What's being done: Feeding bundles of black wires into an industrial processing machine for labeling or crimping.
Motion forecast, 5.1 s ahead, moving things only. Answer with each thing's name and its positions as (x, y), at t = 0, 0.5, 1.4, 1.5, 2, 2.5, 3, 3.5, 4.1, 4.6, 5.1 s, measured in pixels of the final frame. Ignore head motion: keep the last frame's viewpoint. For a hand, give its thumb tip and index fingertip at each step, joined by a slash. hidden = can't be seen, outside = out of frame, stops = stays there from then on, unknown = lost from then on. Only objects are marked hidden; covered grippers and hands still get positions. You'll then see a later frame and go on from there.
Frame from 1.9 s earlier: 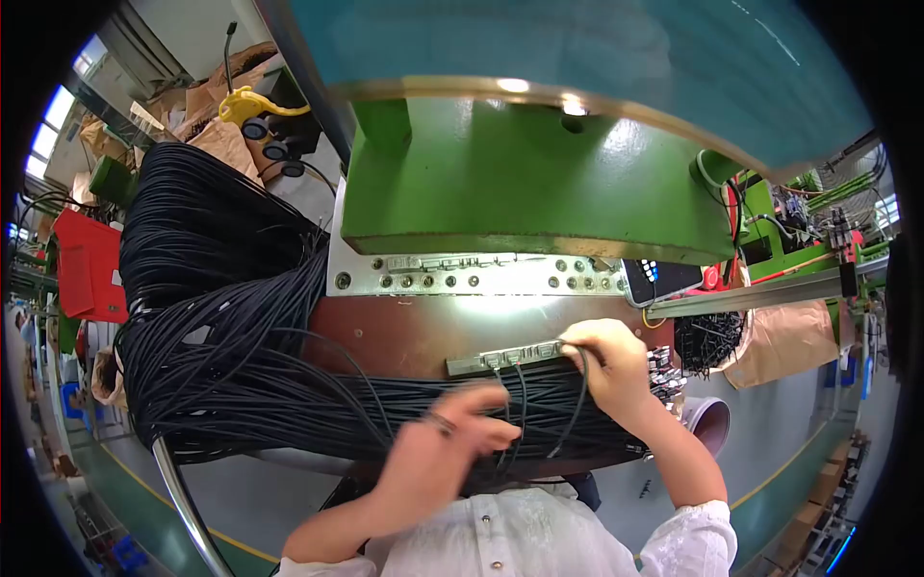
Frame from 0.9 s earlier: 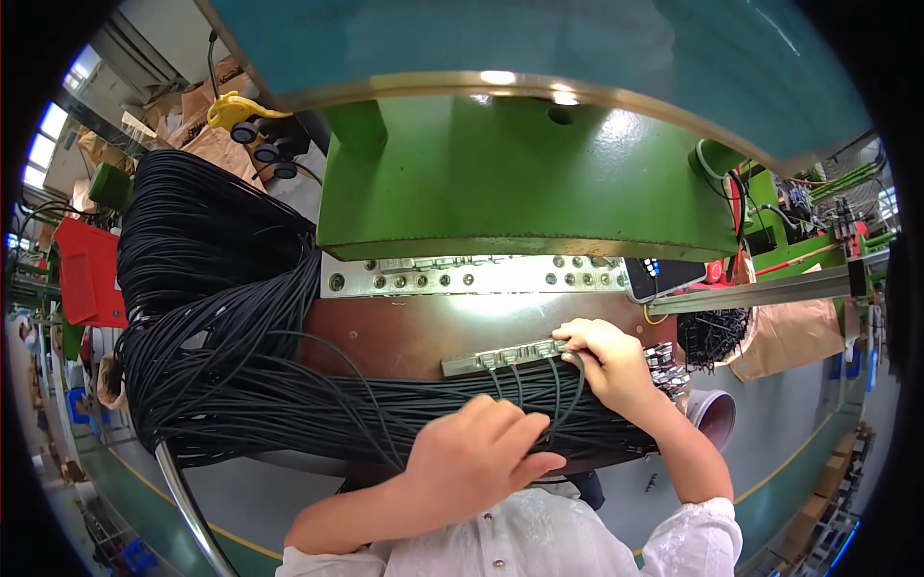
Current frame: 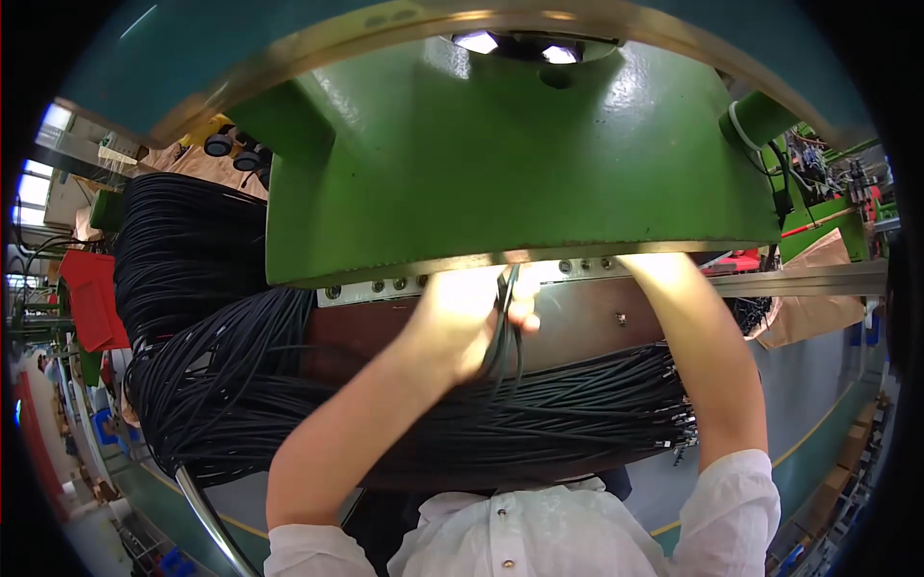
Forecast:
large bundle of black cables with metal plugs: (448, 426) (448, 426) (448, 426) (448, 426) (448, 426) (448, 426) (448, 426) (385, 435) (414, 389) (493, 365) (509, 383)
left hand: (514, 252)/(541, 276) (462, 236)/(452, 228) (373, 240)/(366, 227) (368, 237)/(361, 224) (431, 254)/(413, 226) (385, 456)/(379, 443) (392, 434)/(384, 425) (372, 456)/(336, 434) (367, 416)/(339, 376) (490, 412)/(454, 359) (492, 416)/(463, 367)
right hand: (550, 218)/(544, 200) (561, 239)/(556, 220) (572, 234)/(569, 216) (586, 236)/(582, 218) (604, 242)/(599, 221) (623, 427)/(626, 407) (620, 396)/(623, 378) (604, 456)/(621, 428) (606, 391)/(616, 318) (561, 402)/(588, 355) (592, 365)/(610, 361)

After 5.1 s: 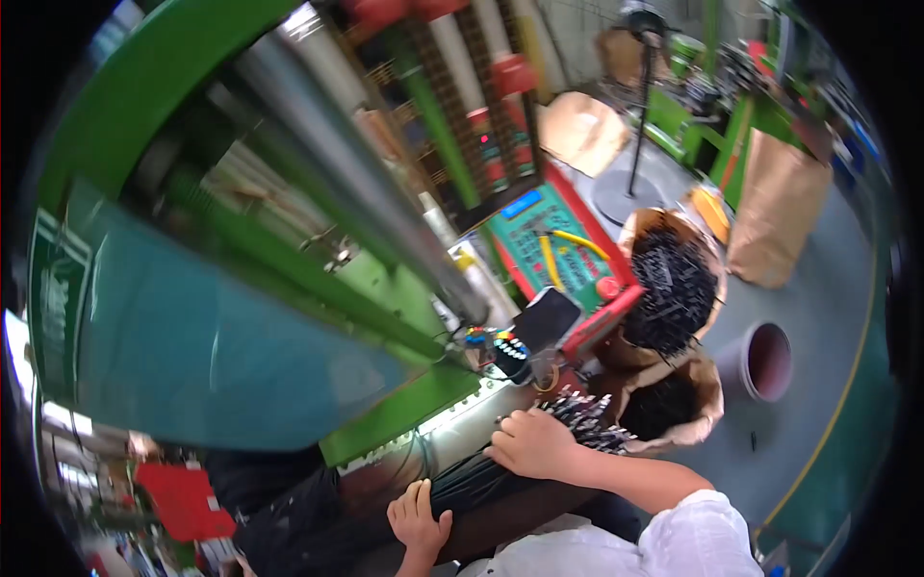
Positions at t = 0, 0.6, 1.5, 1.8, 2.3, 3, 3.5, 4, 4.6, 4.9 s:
slotted metal fixture bar: hidden (419, 417) (411, 450) (411, 450) (411, 450) (411, 450) (411, 450) (401, 485) (410, 483) (419, 475)
large bundle of black cables with metal plugs: (462, 483) (397, 509) (443, 503) (445, 499) (413, 518) stops
small bunch of black cables: hidden hidden hidden hidden (543, 442) (450, 501) (436, 508) stops
left hand: (452, 506)/(424, 483) (456, 464)/(434, 443) (420, 496)/(415, 492) (411, 482)/(404, 477) (538, 454)/(539, 469) (450, 506)/(472, 501) unknown
right hand: (492, 456)/(507, 447) (451, 400)/(448, 395) (489, 455)/(464, 436) (548, 430)/(528, 415) (558, 428)/(539, 402) (451, 460)/(449, 447) (444, 482)/(448, 486) (457, 467)/(431, 466) (455, 482)/(434, 478) (466, 475)/(451, 468)

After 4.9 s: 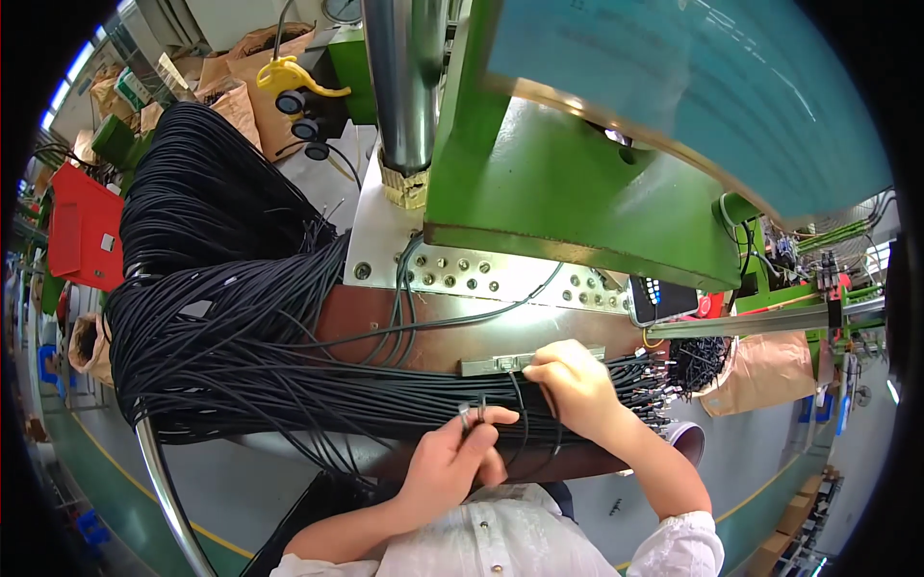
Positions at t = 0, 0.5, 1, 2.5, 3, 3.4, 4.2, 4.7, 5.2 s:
slotted metal fixture bar: hidden hidden hidden hidden (578, 292) (523, 278) (542, 286) stops
small bunch of black cables: (403, 306) (403, 306) (403, 306) (528, 295) (516, 360) (111, 350) hidden hidden hidden
small bunch of black cables: (505, 415) (502, 413) (522, 406) (552, 414) (552, 414) (552, 414) (498, 308) (502, 330) (492, 333)
black plastic molding runner: hidden hidden hidden hidden (542, 300) (508, 293) (527, 299) stops
left hand: (495, 424)/(508, 436) (507, 416)/(523, 436) (525, 420)/(527, 434) (543, 283)/(531, 287) (531, 384)/(539, 415) (126, 355)/(152, 346) (502, 239)/(514, 252) (461, 244)/(459, 230) (471, 222)/(468, 206)
right hand: (541, 388)/(539, 371) (533, 397)/(530, 378) (566, 370)/(567, 359) (567, 230)/(572, 222) (557, 299)/(547, 289) (534, 299)/(534, 281) (600, 237)/(594, 231) (565, 262)/(565, 256) (579, 263)/(582, 259)

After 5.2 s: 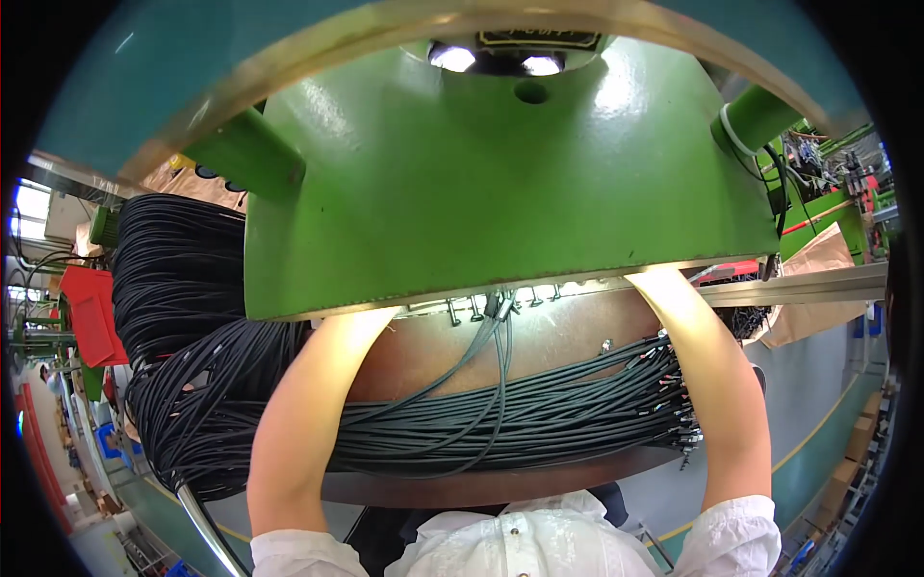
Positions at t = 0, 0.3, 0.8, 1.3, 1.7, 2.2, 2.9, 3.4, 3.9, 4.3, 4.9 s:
slotted metal fixture bar: (491, 297) (491, 297) (491, 297) (491, 297) (485, 289) (538, 283) (538, 283) (538, 283) (536, 326) (530, 363) (528, 368)
large bundle of black cables with metal plugs: (426, 436) (426, 436) (426, 436) (426, 436) (426, 436) (450, 428) (401, 434) stops
small bunch of black cables: (495, 329) (461, 348) stops
small bunch of black cables: hidden hidden hidden hidden hidden hidden (699, 418) (557, 434) (491, 413) (499, 410) (503, 427)
left hand: (433, 214)/(429, 196) (429, 283)/(413, 245) (406, 480)/(402, 475) (414, 472)/(407, 464) (571, 517)/(600, 450) (449, 435)/(449, 409) (683, 431)/(663, 441) (552, 468)/(572, 461) (494, 436)/(520, 425) (510, 431)/(532, 423) (515, 438)/(521, 427)
right hand: (587, 221)/(590, 214) (614, 247)/(609, 226) (640, 441)/(647, 420) (640, 437)/(649, 420) (570, 334)/(565, 306) (694, 358)/(698, 346) (570, 482)/(568, 469) (574, 459)/(569, 435) (549, 374)/(542, 360) (552, 371)/(550, 359) (532, 394)/(520, 409)

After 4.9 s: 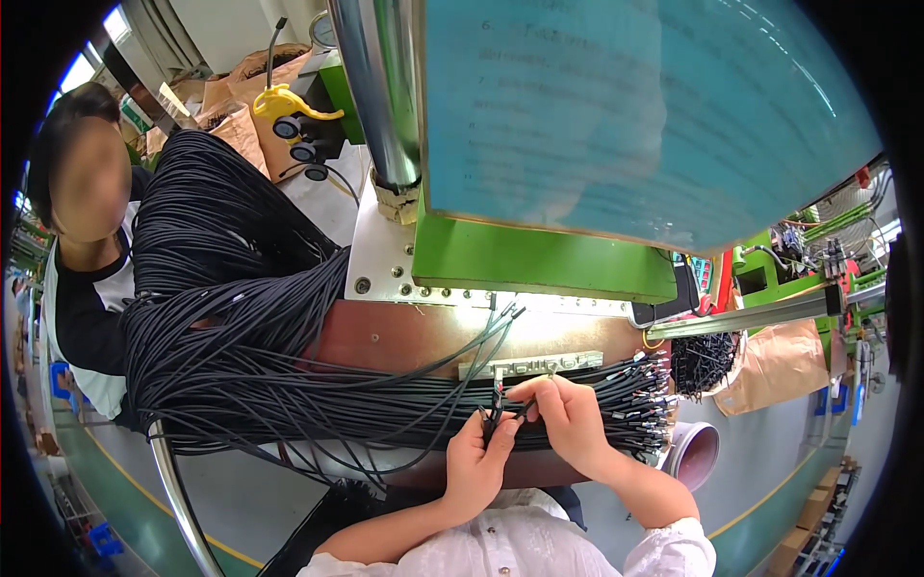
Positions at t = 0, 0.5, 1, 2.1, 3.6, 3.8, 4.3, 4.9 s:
slotted metal fixture bar: (530, 365) (523, 366) (526, 365) (526, 366) (545, 360) (542, 356) (559, 364) (559, 364)
small bunch of black cables: (494, 332) (494, 332) (494, 332) (494, 332) (494, 332) (507, 309) (526, 311) (176, 244)
small bunch of black cables: (501, 414) (512, 409) (489, 404) (506, 411) (544, 414) stops
left hand: (511, 424)/(515, 417) (509, 422)/(526, 422) (478, 403)/(498, 407) (496, 407)/(510, 423) (495, 370)/(500, 349) (494, 284)/(497, 276) (536, 271)/(548, 283) (175, 247)/(206, 249)
right hand: (532, 386)/(518, 400) (544, 374)/(544, 365) (518, 380)/(515, 370) (538, 375)/(538, 367) (585, 380)/(584, 372) (588, 375)/(584, 367) (564, 242)/(562, 238) (550, 319)/(554, 292)

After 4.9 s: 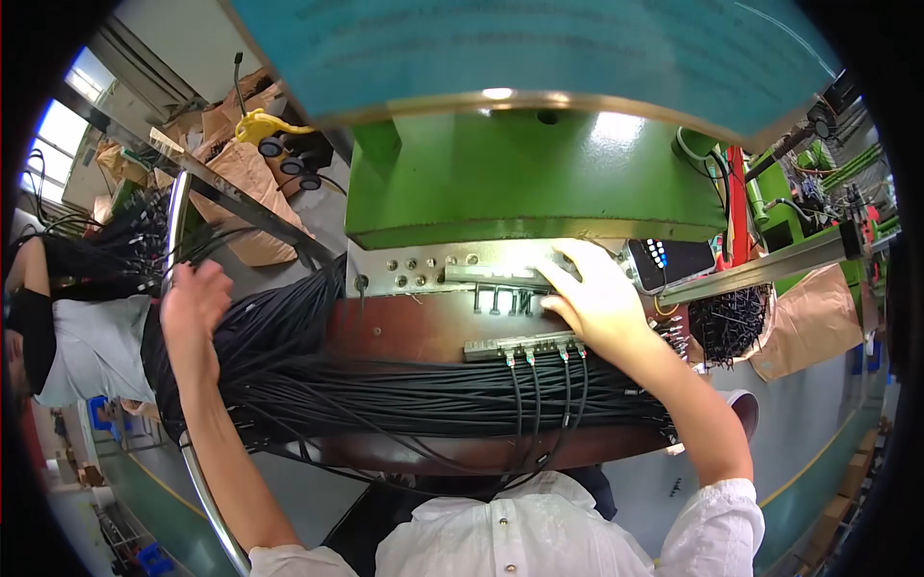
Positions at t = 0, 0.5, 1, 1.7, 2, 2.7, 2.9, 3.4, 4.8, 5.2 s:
slotted metal fixture bar: (513, 277) (519, 288) (519, 288) (519, 288) (519, 288) (519, 288) (519, 288) (519, 288) (524, 290) (554, 344)
small bunch of black cables: (549, 401) (495, 319) (512, 299) (501, 315) (502, 307) stops
small bunch of black cables: hidden hidden hidden hidden hidden hidden hidden hidden (617, 359) (587, 402)
left hand: (180, 277)/(208, 274) (514, 297)/(533, 321) (490, 234)/(483, 240) (470, 226)/(462, 219) (434, 342)/(429, 325) (403, 460)/(398, 448) (404, 456)/(400, 448) (454, 488)/(433, 480) (591, 389)/(591, 380) (592, 426)/(608, 435)
right hand: (544, 295)/(544, 266) (533, 255)/(537, 243) (553, 231)/(549, 219) (568, 233)/(568, 226) (652, 308)/(649, 286) (625, 438)/(633, 421) (622, 434)/(629, 419) (665, 357)/(665, 335) (547, 304)/(543, 281) (574, 338)/(565, 322)

